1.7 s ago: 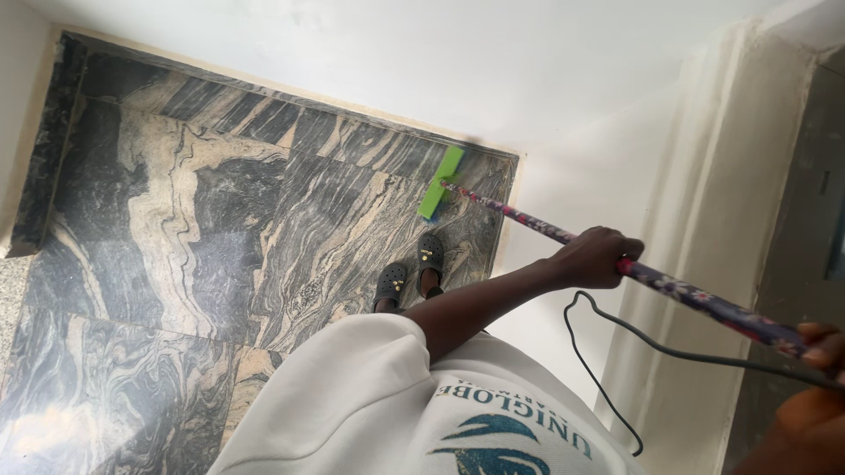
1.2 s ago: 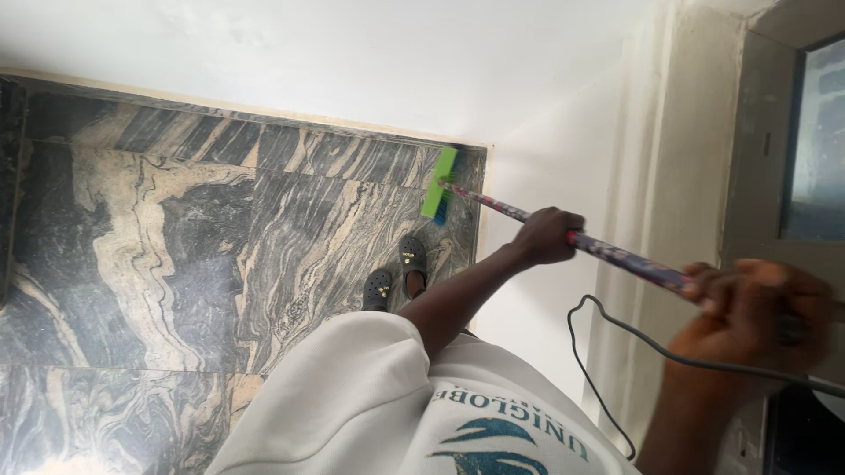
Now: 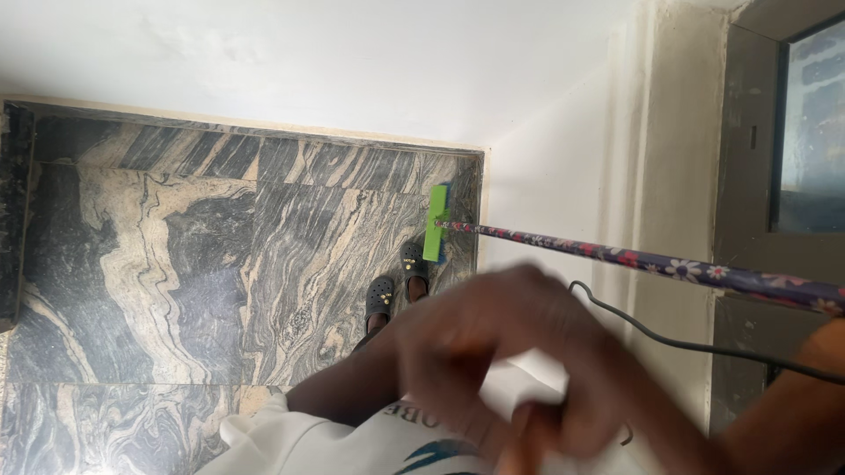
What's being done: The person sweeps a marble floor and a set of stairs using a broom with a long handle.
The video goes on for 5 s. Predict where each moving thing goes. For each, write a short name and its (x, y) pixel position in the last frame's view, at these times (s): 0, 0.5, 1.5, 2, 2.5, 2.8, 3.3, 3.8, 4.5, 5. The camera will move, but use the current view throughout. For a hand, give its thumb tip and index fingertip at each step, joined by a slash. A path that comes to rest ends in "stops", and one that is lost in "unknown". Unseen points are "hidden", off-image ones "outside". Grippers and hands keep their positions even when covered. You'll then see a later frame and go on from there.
green broom with floral handle: (554, 244) (547, 215) (436, 213) (455, 227) (351, 266) (287, 319) (309, 349) (248, 366) (288, 219) (138, 156)
left hand: (508, 409)/(598, 414) outside (479, 205)/(481, 207) (522, 219)/(522, 221) (413, 243)/(414, 244) (348, 286)/(348, 286) (384, 302)/(381, 297) (314, 316)/(314, 314) (372, 169)/(369, 165) (238, 118)/(237, 117)
right hand: outside/(816, 310) (808, 240)/(752, 249) (617, 192)/(602, 212) (765, 230)/(685, 243) (504, 200)/(477, 235) (412, 238)/(404, 266) (421, 258)/(420, 288) (352, 285)/(374, 327) (277, 95)/(315, 147) (2, 44)/(77, 79)

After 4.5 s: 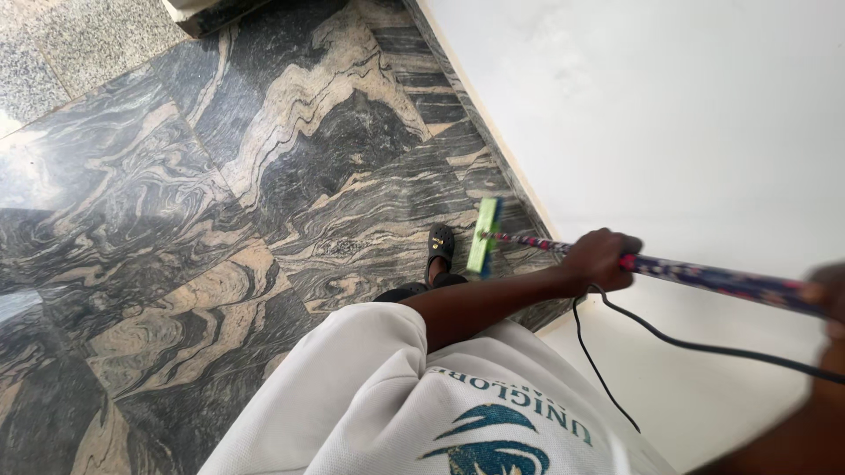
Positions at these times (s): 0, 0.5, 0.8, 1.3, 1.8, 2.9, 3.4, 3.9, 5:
green broom with floral handle: (560, 248) (520, 103) (469, 86) (506, 115) (368, 121) (418, 69) (410, 11) (423, 10) (398, 9)
left hand: (621, 272)/(622, 267) (554, 129)/(557, 130) (516, 104)/(514, 114) (563, 136)/(563, 132) (433, 143)/(432, 136) (472, 64)/(474, 64) (477, 47)/(475, 49) (496, 34)/(492, 44) (452, 38)/(452, 45)
right hand: (809, 257)/(745, 287) (695, 44)/(664, 86) (716, 16)/(687, 63) (750, 70)/(722, 105) (543, 55)/(535, 86) unknown

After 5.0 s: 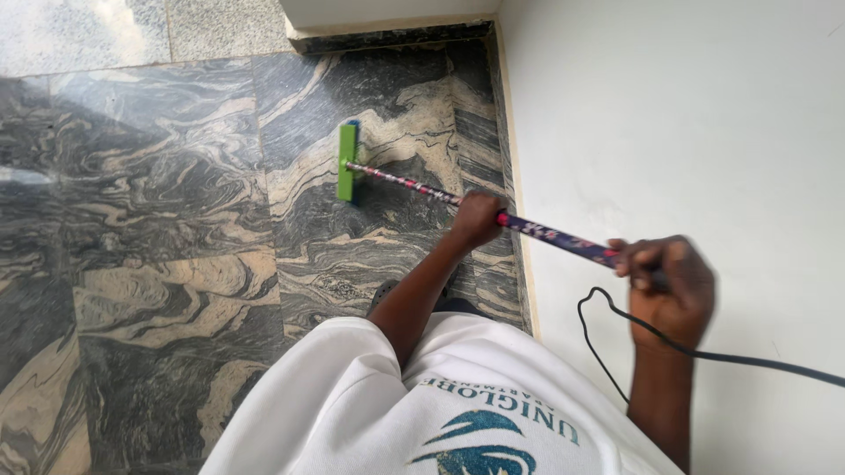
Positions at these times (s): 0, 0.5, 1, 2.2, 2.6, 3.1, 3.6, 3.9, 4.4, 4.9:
green broom with floral handle: (456, 201) (563, 170) (489, 152) (435, 0) outside outside outside outside outside outside
left hand: (502, 214)/(499, 220) (598, 183)/(600, 191) (528, 174)/(526, 181) (485, 61)/(480, 59) outside outside outside outside outside outside
right hand: (687, 253)/(650, 270) (779, 166)/(736, 196) (778, 138)/(730, 168) outside outside outside outside outside outside outside

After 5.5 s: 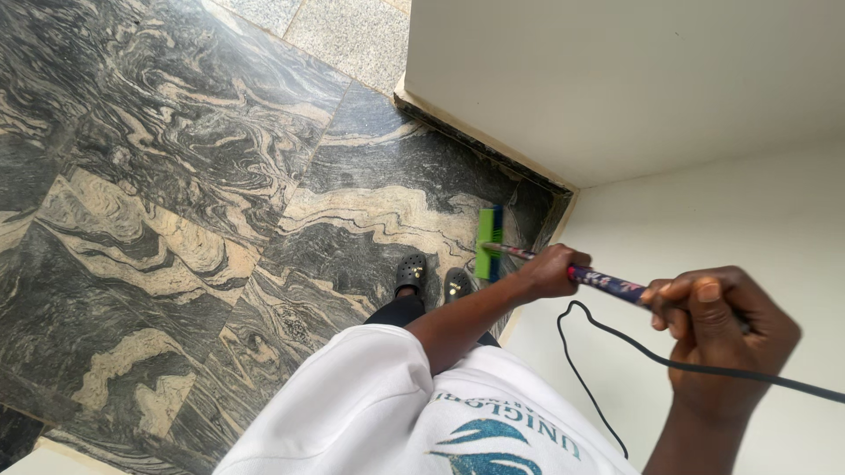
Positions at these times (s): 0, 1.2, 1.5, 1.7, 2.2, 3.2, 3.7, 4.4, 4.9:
green broom with floral handle: (528, 256) (513, 247) (458, 175) (442, 137) (465, 187) (364, 124) (335, 254) (244, 199) (234, 298)
left hand: (569, 275)/(574, 281) (574, 257)/(579, 258) (501, 187)/(497, 188) (481, 158)/(479, 154) (511, 164)/(505, 161) (400, 89)/(400, 107) (388, 192)/(384, 195) (308, 142)/(310, 152) (295, 218)/(294, 223)
right hand: (724, 288)/(684, 305) (735, 328)/(692, 331) (605, 236)/(581, 245) (602, 183)/(583, 202) outside/(722, 14) (429, 127)/(439, 137) (368, 22)/(384, 56) (226, 214)/(265, 217) (177, 149)/(239, 172)

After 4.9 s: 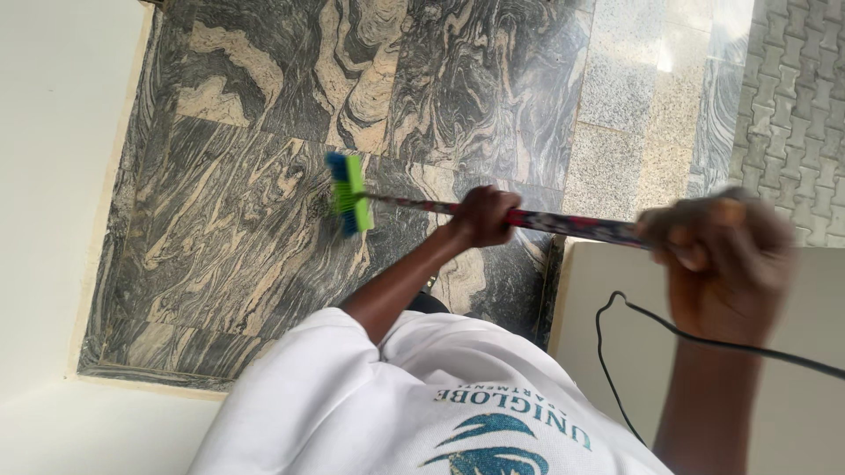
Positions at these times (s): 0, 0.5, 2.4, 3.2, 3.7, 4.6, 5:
green broom with floral handle: (453, 208) (444, 181) outside outside outside outside outside
left hand: (503, 220)/(500, 220) (496, 192)/(498, 194) (609, 7)/(604, 2) outside outside outside outside
right hand: (717, 215)/(688, 253) (592, 145)/(588, 173) outside outside unknown

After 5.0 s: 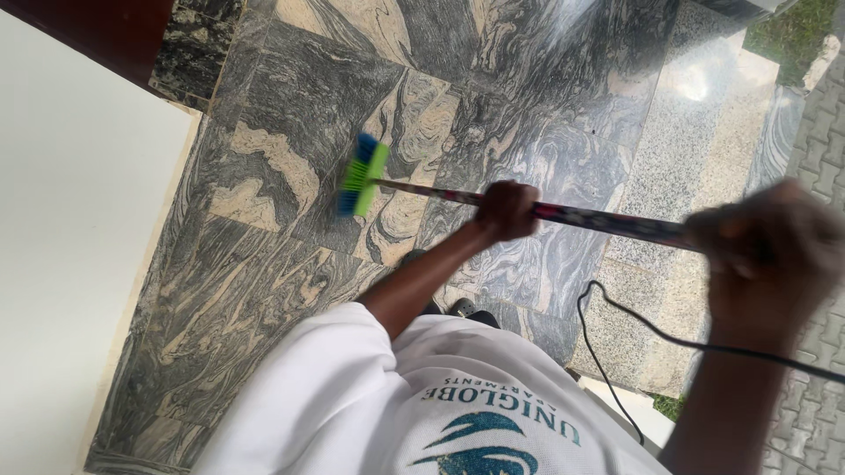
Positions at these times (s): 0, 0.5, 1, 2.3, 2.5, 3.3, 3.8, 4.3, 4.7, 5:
green broom with floral handle: (475, 199) (423, 154) (586, 134) outside outside outside outside outside outside outside
left hand: (529, 209)/(519, 216) (461, 175)/(458, 177) (614, 173)/(615, 174) outside outside outside outside outside outside outside
right hand: (763, 213)/(726, 245) (553, 148)/(541, 179) (722, 83)/(698, 124) outside outside outside outside outside outside outside

